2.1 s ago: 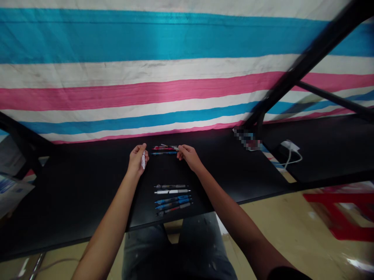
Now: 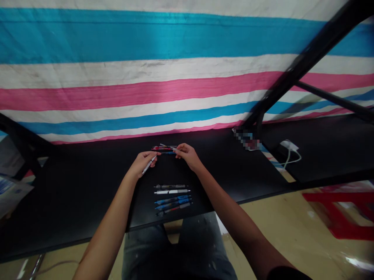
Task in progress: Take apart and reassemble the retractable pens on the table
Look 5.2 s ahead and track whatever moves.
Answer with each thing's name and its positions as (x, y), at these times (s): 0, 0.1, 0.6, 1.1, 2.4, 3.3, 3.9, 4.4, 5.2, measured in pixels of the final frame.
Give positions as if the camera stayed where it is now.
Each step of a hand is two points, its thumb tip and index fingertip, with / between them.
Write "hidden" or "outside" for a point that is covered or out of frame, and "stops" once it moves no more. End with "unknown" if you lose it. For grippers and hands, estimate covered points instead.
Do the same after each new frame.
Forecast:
white retractable pen: (149, 164) (149, 164) (151, 156) (152, 155) (159, 161) stops
pen refill with grip section: (171, 148) (171, 148) (168, 152) (169, 152) (169, 157) stops
left hand: (158, 153)/(160, 154) (158, 154)/(160, 153) (159, 153)/(157, 152) (158, 153)/(157, 153) (164, 159)/(165, 159) stops
right hand: (175, 151)/(177, 150) (175, 151)/(177, 150) (174, 153)/(174, 153) (174, 152)/(174, 153) (171, 156)/(171, 156) stops

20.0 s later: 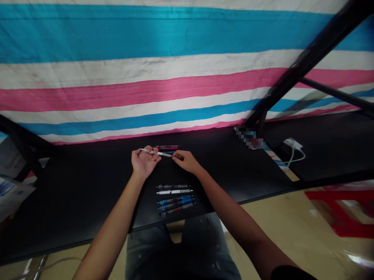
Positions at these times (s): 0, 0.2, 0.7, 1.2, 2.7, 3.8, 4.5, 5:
left hand: (141, 146)/(147, 152) (142, 146)/(147, 153) (143, 147)/(147, 153) (143, 146)/(147, 153) (143, 145)/(148, 152) (151, 145)/(153, 150) (152, 156)/(150, 153) (155, 156)/(155, 156)

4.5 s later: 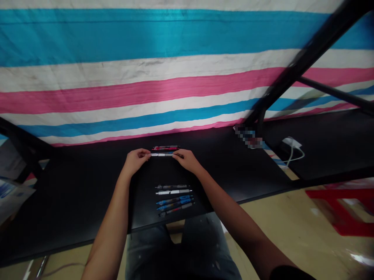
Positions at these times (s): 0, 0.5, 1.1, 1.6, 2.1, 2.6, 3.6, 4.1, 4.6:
dark grey retractable pen: (172, 187) (172, 187) (172, 187) (169, 187) (174, 166) (171, 158) (172, 155) (173, 152) hidden
left hand: (152, 157)/(150, 153) (154, 157)/(154, 156) (154, 154)/(155, 152) (155, 153)/(155, 152) (156, 150)/(155, 149) (168, 159)/(170, 158) (168, 158)/(170, 154) (167, 158)/(171, 152) (167, 156)/(167, 154)
right hand: (174, 156)/(172, 156) (175, 157)/(173, 155) (177, 157)/(175, 156) (181, 189)/(178, 187) (182, 171)/(181, 171) (174, 153)/(177, 160) (176, 156)/(177, 153) (180, 152)/(179, 149) (193, 143)/(194, 145)

